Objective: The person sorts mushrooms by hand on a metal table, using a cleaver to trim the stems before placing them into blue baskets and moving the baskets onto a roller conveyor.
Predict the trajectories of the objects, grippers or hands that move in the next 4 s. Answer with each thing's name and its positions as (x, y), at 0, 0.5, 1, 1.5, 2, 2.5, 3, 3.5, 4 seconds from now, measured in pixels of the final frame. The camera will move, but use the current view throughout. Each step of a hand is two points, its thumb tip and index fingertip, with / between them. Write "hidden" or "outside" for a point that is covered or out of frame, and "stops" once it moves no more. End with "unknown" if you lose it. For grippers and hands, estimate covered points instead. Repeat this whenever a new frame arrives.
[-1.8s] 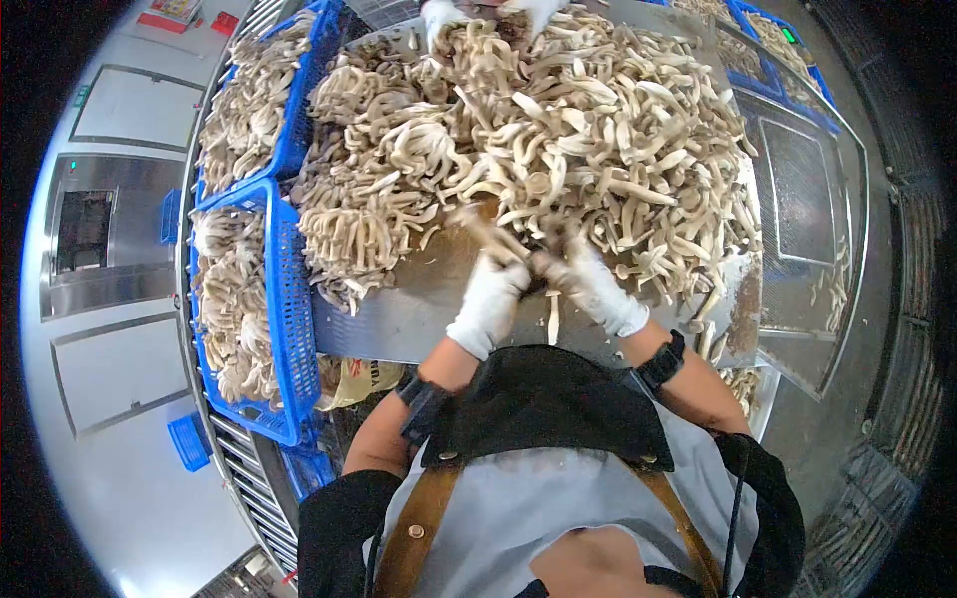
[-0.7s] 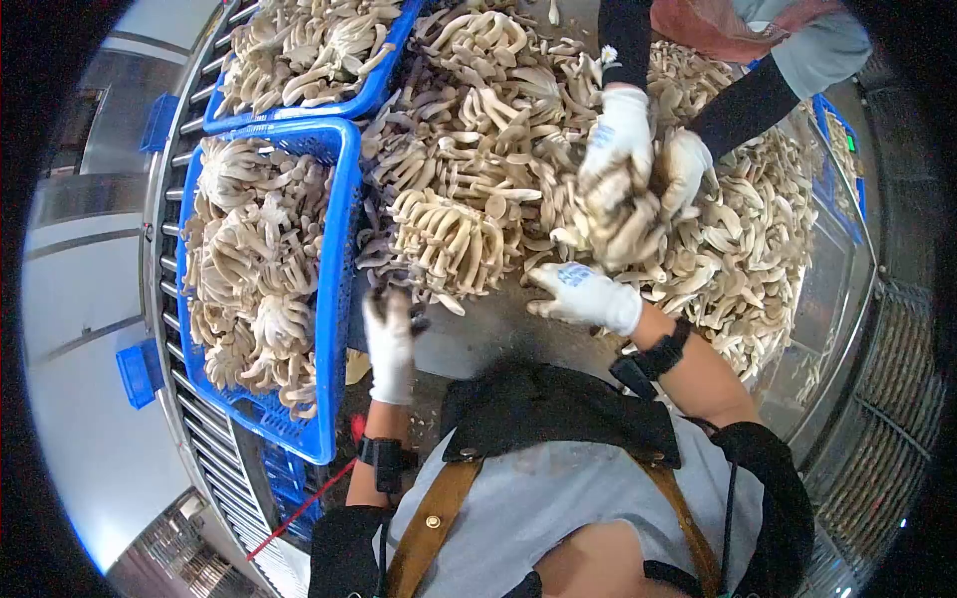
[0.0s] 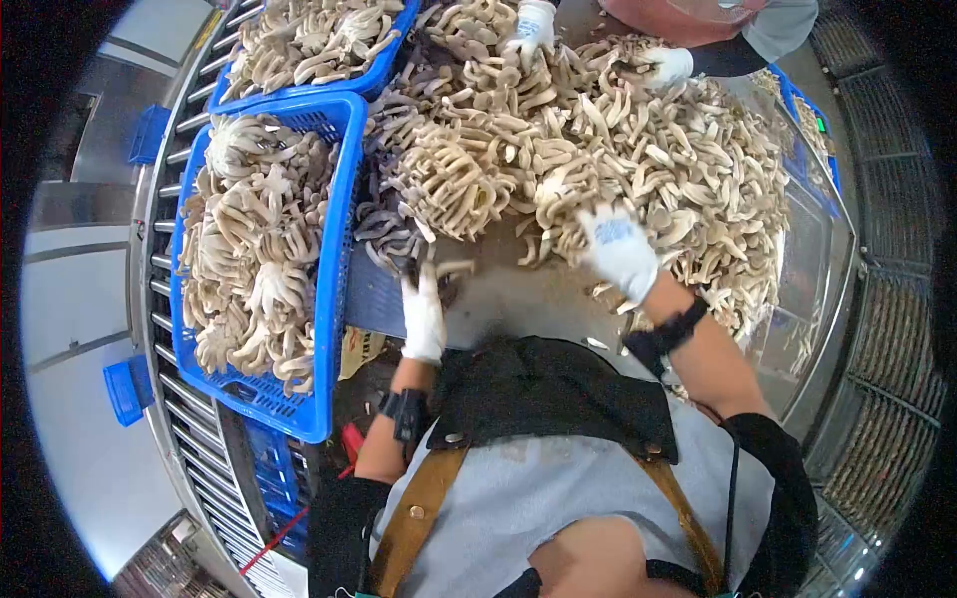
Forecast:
medium mushroom cluster: (573, 202) (566, 237) (551, 269) (559, 293) (586, 279) stops
left hand: (432, 262)/(422, 251) (445, 281)/(433, 259) (370, 348)/(354, 324) (527, 316)/(527, 258) (515, 279)/(537, 248) (475, 261)/(488, 216) (469, 200)/(471, 162) (375, 146)/(364, 115) (238, 146)/(242, 123)
right hand: (578, 262)/(586, 220) (589, 263)/(587, 227) (541, 265)/(541, 223) (588, 334)/(594, 302) (574, 399)/(608, 387) (543, 504)/(566, 499) (554, 499)/(577, 490) (550, 443)/(553, 435) (586, 328)/(595, 324)

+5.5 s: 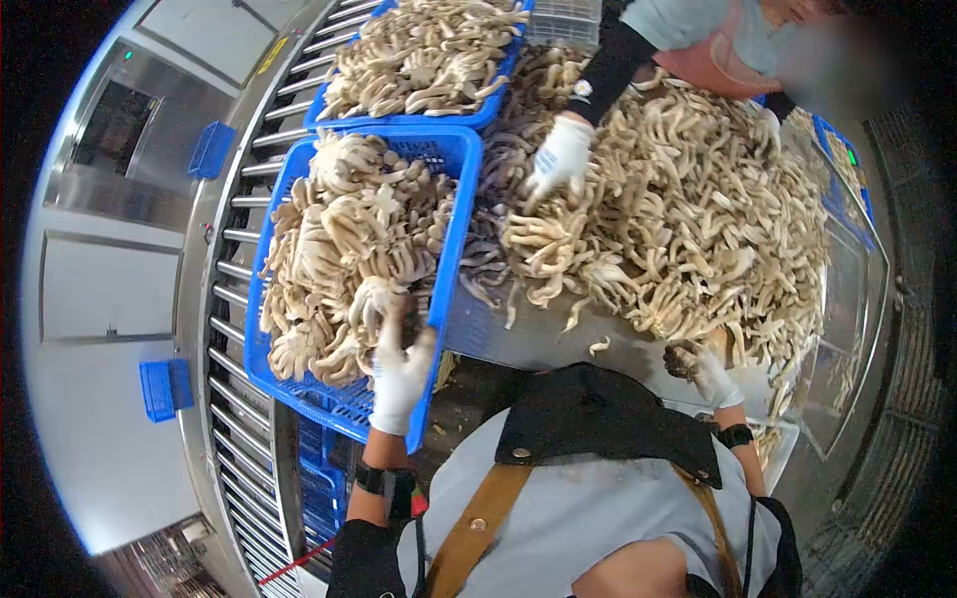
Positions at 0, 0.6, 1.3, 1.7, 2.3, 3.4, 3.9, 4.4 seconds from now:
cleaver with wooden handle: hidden hidden hidden hidden hidden hidden (438, 67) (470, 3)
left hand: (427, 328)/(403, 296) (404, 297)/(402, 260) (364, 293)/(388, 241) (454, 179)/(436, 147) (461, 60)/(475, 42) (446, 57)/(456, 34) (426, 53)/(430, 45) (363, 27)/(354, 34)
right hand: (678, 352)/(672, 349) (754, 348)/(728, 326) (734, 342)/(703, 329) (704, 318)/(676, 315) (548, 74)/(546, 81) (494, 93)/(495, 95) (462, 65)/(443, 57) (485, 17)/(460, 3)

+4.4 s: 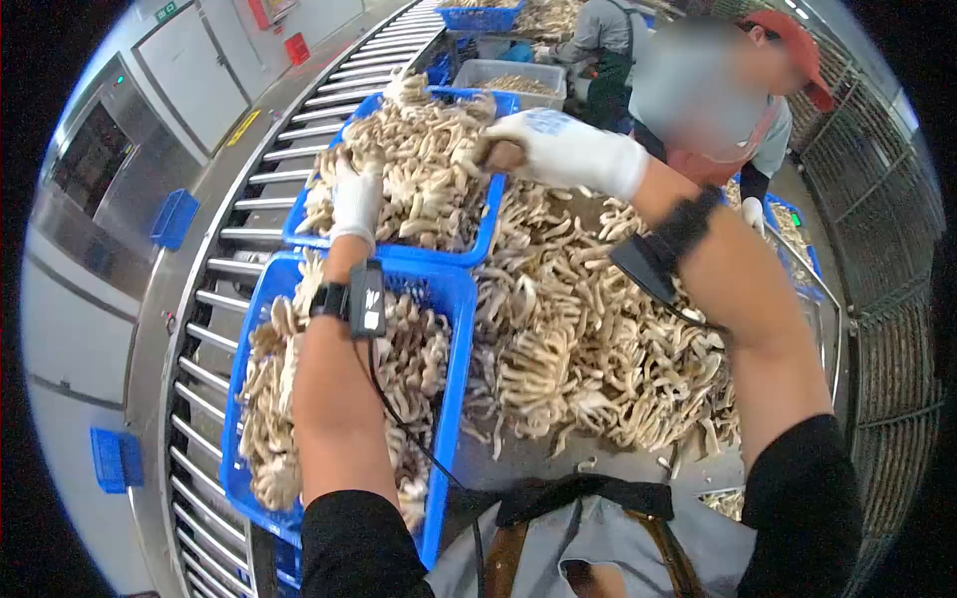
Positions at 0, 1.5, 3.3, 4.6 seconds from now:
cleaver with wooden handle: (501, 154) (674, 433) (676, 468) (673, 418)
medium mushroom cluster: hidden (617, 422) (634, 414) hidden
left hand: (374, 153)/(357, 154) (610, 459)/(599, 429) (515, 539)/(504, 528) (612, 434)/(612, 418)
right hand: (514, 173)/(491, 153) (699, 457)/(699, 444) (707, 479)/(701, 465) (712, 445)/(704, 432)

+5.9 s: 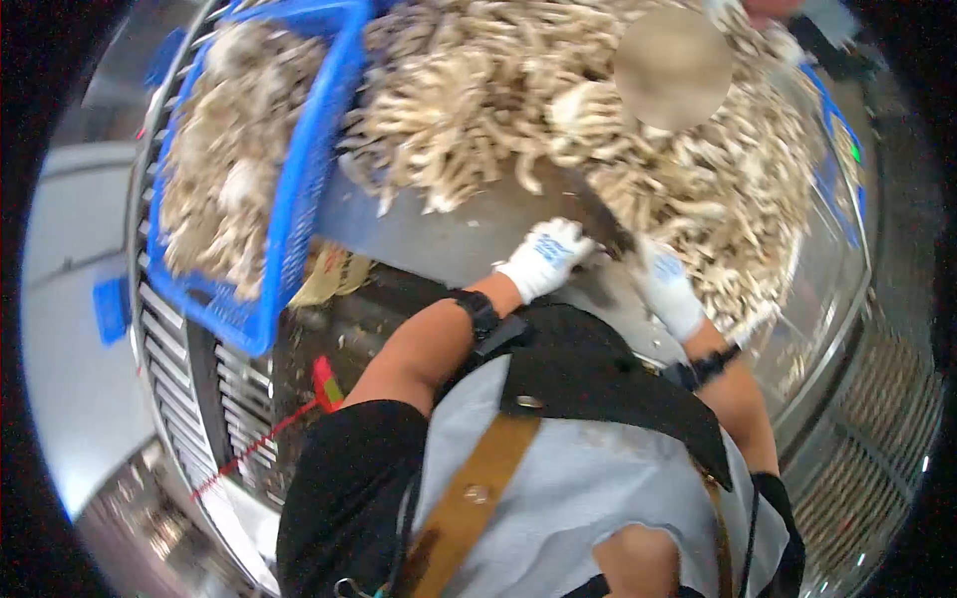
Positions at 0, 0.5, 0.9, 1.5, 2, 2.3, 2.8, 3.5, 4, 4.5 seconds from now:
cleaver with wooden handle: (598, 214) (603, 250) (585, 281) (631, 255) (549, 249) (547, 263) (528, 236) (564, 243) (497, 253) (445, 232)
large mushroom cluster: (423, 112) (423, 112) (423, 112) (423, 112) (423, 112) (423, 112) (423, 112) (423, 112) (423, 112) (428, 90)
small mushroom cluster: hidden (465, 166) (465, 166) (554, 199) (549, 226) (550, 220) (567, 211) hidden hidden hidden
left hand: (571, 273)/(581, 241) (311, 315)/(295, 319) (484, 215)/(476, 190) (521, 234)/(524, 200) (497, 240)/(492, 224) (522, 187)/(514, 187) (564, 218)/(554, 184) (381, 321)/(369, 304) (363, 289)/(361, 279) (409, 139)/(412, 79)
right hand: (632, 261)/(632, 237) (641, 303)/(645, 285) (624, 315)/(622, 299) (654, 304)/(660, 287) (613, 304)/(607, 281) (603, 307)/(594, 287) (558, 263)/(554, 248) (601, 282)/(604, 260) (551, 284)/(553, 269) (495, 254)/(501, 244)

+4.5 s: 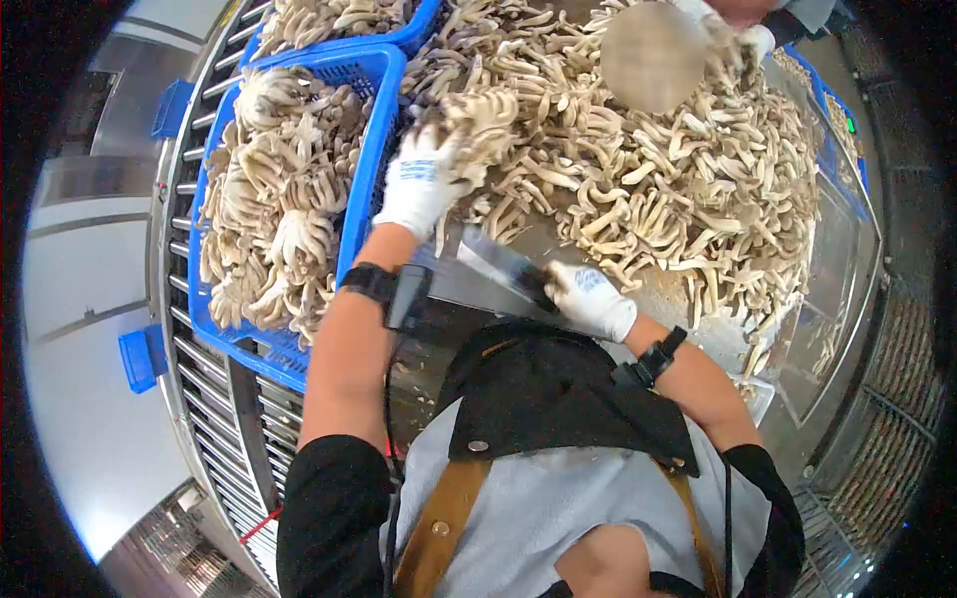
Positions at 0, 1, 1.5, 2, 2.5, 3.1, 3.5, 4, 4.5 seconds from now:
cleaver with wooden handle: (505, 269) (618, 237) (555, 200) (592, 221) (553, 211) (524, 218) (493, 185) (629, 214) (596, 330)
large mushroom cluster: (471, 135) (495, 183) (523, 255) (529, 260) (531, 258) (520, 272) (533, 252) (592, 255) (667, 261)
white mushroom root piece: hidden hidden hidden hidden hidden (533, 201) (537, 163) (532, 149) (532, 149)
left hand: (464, 184)/(462, 127) (525, 147)/(505, 119) (480, 255)/(471, 224) (481, 219)/(482, 202) (491, 239)/(480, 229) (488, 254)/(480, 246) (487, 245)/(477, 240) (544, 243)/(573, 247) (605, 240)/(619, 209)
right hand: (555, 286)/(558, 275) (650, 265)/(653, 251) (597, 255)/(600, 240) (634, 263)/(634, 251) (625, 241)/(623, 231) (581, 242)/(580, 232) (559, 194)/(546, 186) (674, 253)/(672, 234) (635, 371)/(639, 359)

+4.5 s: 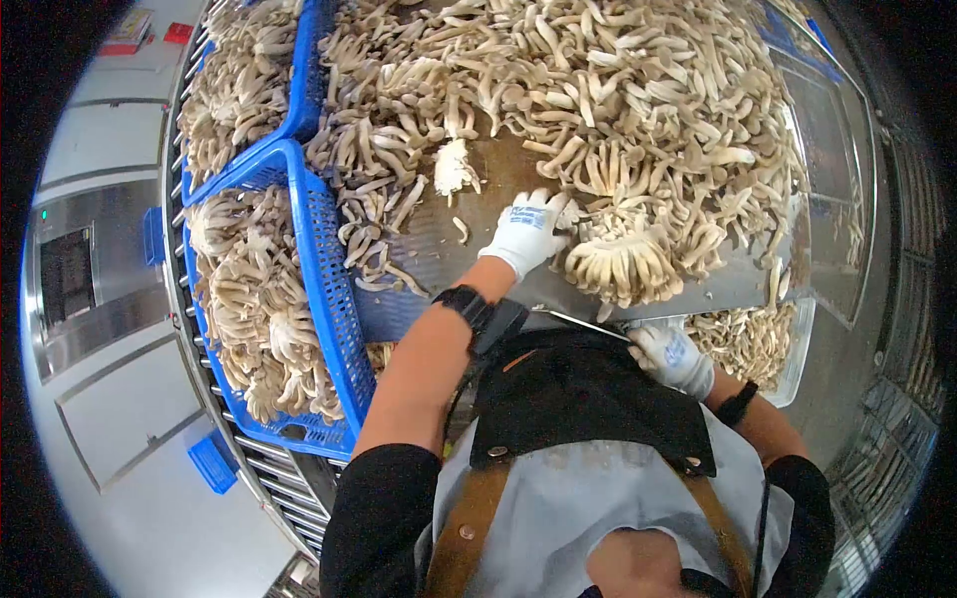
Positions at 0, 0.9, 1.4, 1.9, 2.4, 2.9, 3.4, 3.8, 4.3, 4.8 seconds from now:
cleaver with wooden handle: (580, 323) (536, 245) (543, 288) (543, 267) (336, 296) (321, 396) hidden hidden hidden hidden
large mushroom cluster: (625, 257) (625, 257) (625, 257) (625, 257) (625, 257) (625, 257) (625, 257) (620, 206) (522, 239) (540, 247)
white mushroom root piece: (455, 167) (455, 167) (437, 150) (422, 398) hidden hidden hidden hidden hidden hidden
left hand: (556, 230)/(558, 192) (450, 209)/(431, 184) (448, 167)/(441, 144) (418, 406)/(415, 396) (401, 423)/(392, 423) (453, 403)/(445, 396) (448, 349)/(448, 332) (575, 215)/(568, 190) (492, 281)/(467, 232) (550, 292)/(510, 230)
right hand: (634, 351)/(635, 337) (576, 295)/(575, 278) (586, 320)/(585, 306) (586, 289)/(578, 262) (386, 331)/(355, 290) (284, 377)/(303, 351) (501, 318)/(509, 296) (656, 222)/(655, 201) (630, 256)/(611, 233) (619, 166)/(616, 145)

